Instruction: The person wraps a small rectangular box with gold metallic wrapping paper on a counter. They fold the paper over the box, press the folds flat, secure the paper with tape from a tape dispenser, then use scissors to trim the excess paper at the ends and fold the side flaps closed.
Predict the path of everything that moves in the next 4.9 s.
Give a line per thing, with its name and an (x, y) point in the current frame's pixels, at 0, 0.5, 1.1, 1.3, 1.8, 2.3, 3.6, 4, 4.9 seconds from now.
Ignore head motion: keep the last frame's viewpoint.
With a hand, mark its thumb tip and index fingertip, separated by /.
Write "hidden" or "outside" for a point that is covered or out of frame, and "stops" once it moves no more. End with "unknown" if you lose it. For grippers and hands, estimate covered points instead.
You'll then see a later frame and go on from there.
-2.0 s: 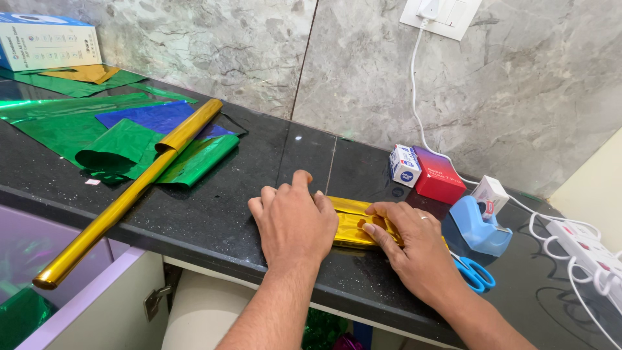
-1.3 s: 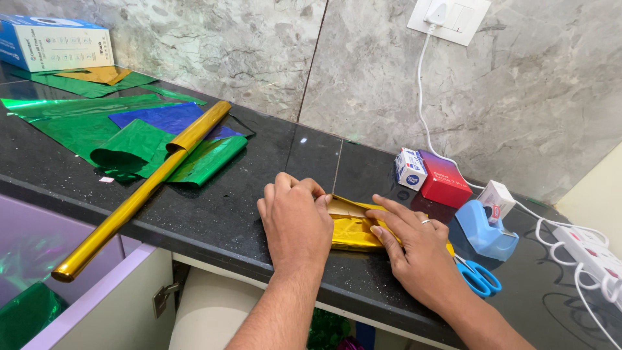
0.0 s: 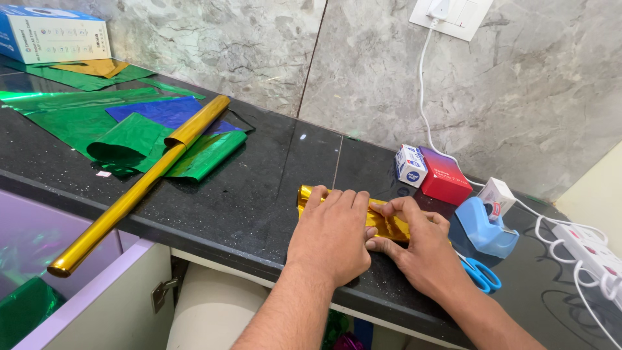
box wrapped in gold metallic paper: (377, 219) (371, 216) (347, 207) (348, 206) (353, 208) (359, 210) (373, 212) stops
left hand: (367, 236)/(360, 203) (359, 236)/(355, 205) (383, 232)/(359, 200) (391, 232)/(360, 192) (379, 238)/(363, 209) (381, 236)/(363, 209) (384, 239)/(377, 215) (387, 234)/(380, 215) (386, 230)/(377, 217)
right hand: (372, 243)/(386, 212) (379, 241)/(383, 177) (375, 235)/(386, 174) (380, 230)/(387, 175) (377, 238)/(384, 181) (382, 237)/(399, 186) (495, 228)/(507, 235) (489, 231)/(504, 234) (525, 224)/(524, 229)

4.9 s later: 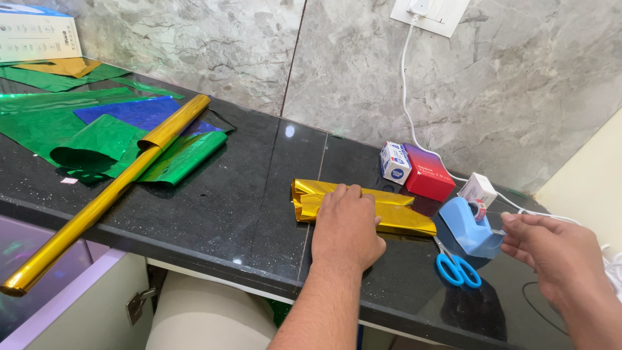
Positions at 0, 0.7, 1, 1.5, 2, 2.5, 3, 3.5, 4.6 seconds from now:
piece of clear tape: hidden hidden (504, 251) (467, 219) (382, 198) (375, 196) hidden hidden hidden
left hand: (373, 228)/(363, 215) (372, 229)/(363, 215) (371, 228)/(360, 214) (374, 231)/(365, 206) (371, 235)/(363, 195) (368, 244)/(358, 168) (372, 244)/(359, 164) (374, 251)/(360, 170) (385, 235)/(372, 206)
right hand: (508, 218)/(508, 222) (527, 245)/(527, 238) (515, 254)/(521, 253) (478, 222)/(493, 209) (389, 198)/(395, 184) (378, 201)/(377, 183) (368, 193)/(365, 186) (381, 186)/(371, 198) (492, 226)/(506, 237)

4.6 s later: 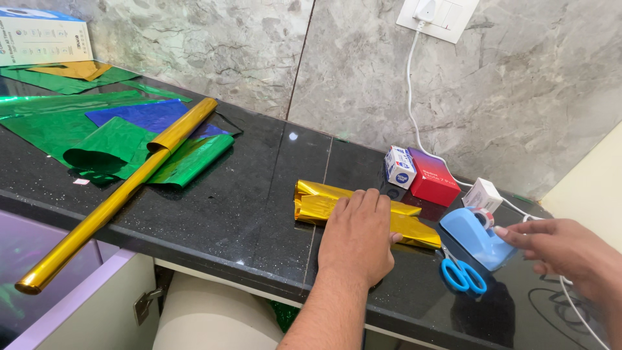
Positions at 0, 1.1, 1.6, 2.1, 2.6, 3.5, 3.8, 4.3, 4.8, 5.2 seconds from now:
light blue tape dispenser: (476, 237) (462, 228) (465, 232) (466, 233) (469, 231) (463, 234) stops
piece of clear tape: hidden hidden hidden hidden hidden (514, 251) (519, 225) (420, 204) (396, 206) (394, 204)
left hand: (394, 238)/(381, 209) (386, 240)/(374, 211) (386, 241)/(374, 211) (387, 240)/(375, 212) (387, 238)/(374, 211) (405, 230)/(372, 210) (405, 245)/(371, 217) (403, 244)/(385, 210) (401, 245)/(383, 197) (401, 247)/(381, 212)
right hand: (500, 231)/(513, 241) (475, 230)/(488, 231) (502, 220)/(501, 226) (519, 229)/(512, 232) (526, 243)/(535, 236) (528, 255)/(533, 254) (529, 232)/(545, 225) (433, 210)/(440, 195) (403, 207)/(406, 193) (399, 204)/(397, 204)

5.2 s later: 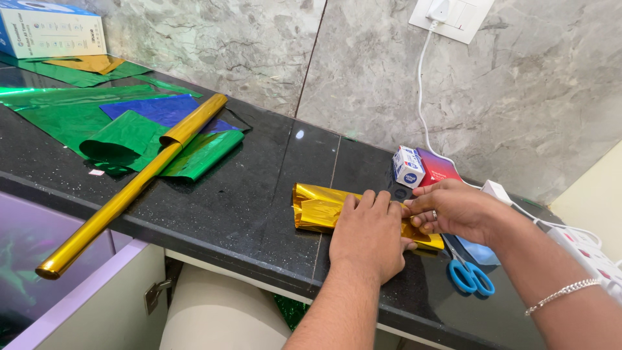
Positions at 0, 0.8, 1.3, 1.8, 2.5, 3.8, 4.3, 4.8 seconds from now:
light blue tape dispenser: (476, 245) (476, 245) (476, 236) (476, 235) (485, 234) (482, 233) (482, 232) (489, 233)
right hand: (409, 205)/(407, 205) (483, 206)/(480, 203) (502, 245)/(507, 244) (497, 251)/(506, 237) (488, 246)/(520, 245) (520, 246)/(533, 238) (508, 251)/(526, 248) (514, 248)/(522, 248)

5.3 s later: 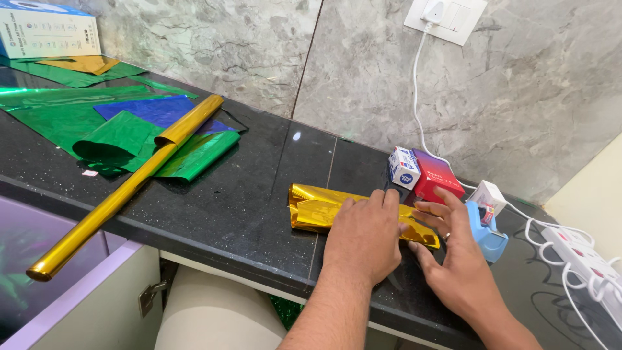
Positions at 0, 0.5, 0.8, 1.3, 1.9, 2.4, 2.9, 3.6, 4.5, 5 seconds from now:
box wrapped in gold metallic paper: (363, 215) (373, 217) (389, 218) (387, 218) (380, 217) (382, 218) (380, 219) (380, 219) (375, 222) (376, 224)
left hand: (401, 231)/(389, 209) (381, 236)/(384, 209) (376, 235)/(376, 212) (377, 234)/(372, 207) (366, 227)/(352, 195) (370, 236)/(352, 209) (366, 229)/(346, 202) (364, 233)/(345, 201) (362, 247)/(347, 205) (361, 250)/(344, 210)
right hand: (412, 247)/(437, 190) (421, 246)/(448, 197) (431, 247)/(459, 198) (402, 226)/(432, 181) (376, 241)/(403, 186) (378, 242)/(404, 188) (378, 242)/(404, 188) (396, 223)/(422, 187) (365, 202)/(366, 188) (360, 202)/(363, 190)

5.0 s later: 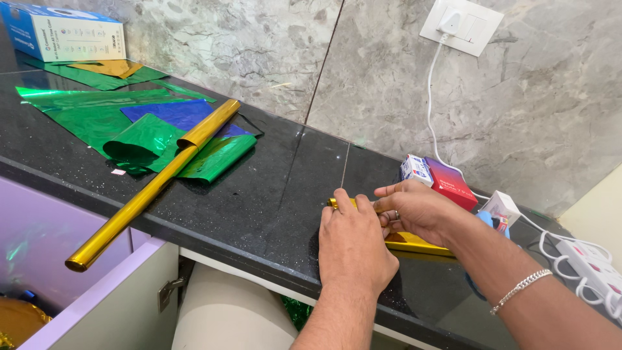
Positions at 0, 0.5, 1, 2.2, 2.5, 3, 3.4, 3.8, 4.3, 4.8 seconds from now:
box wrapped in gold metallic paper: (389, 228) (389, 227) (383, 219) (370, 212) (371, 217) (385, 228) (377, 218) (401, 228) (403, 189) (385, 181)
left hand: (374, 254)/(358, 214) (376, 253)/(362, 221) (378, 256)/(370, 222) (340, 201)/(315, 183) (351, 208)/(327, 195) (376, 202)/(355, 210) (375, 205)/(360, 196) (403, 212)/(390, 200) (367, 170)/(388, 180) (405, 198)/(394, 182)
right hand: (373, 206)/(376, 195) (375, 209)/(375, 197) (396, 218)/(397, 205) (382, 245)/(387, 230) (383, 242)/(389, 225) (406, 226)/(395, 223) (410, 224)/(401, 219) (442, 218)/(428, 212) (441, 210)/(430, 206) (422, 204)/(410, 200)

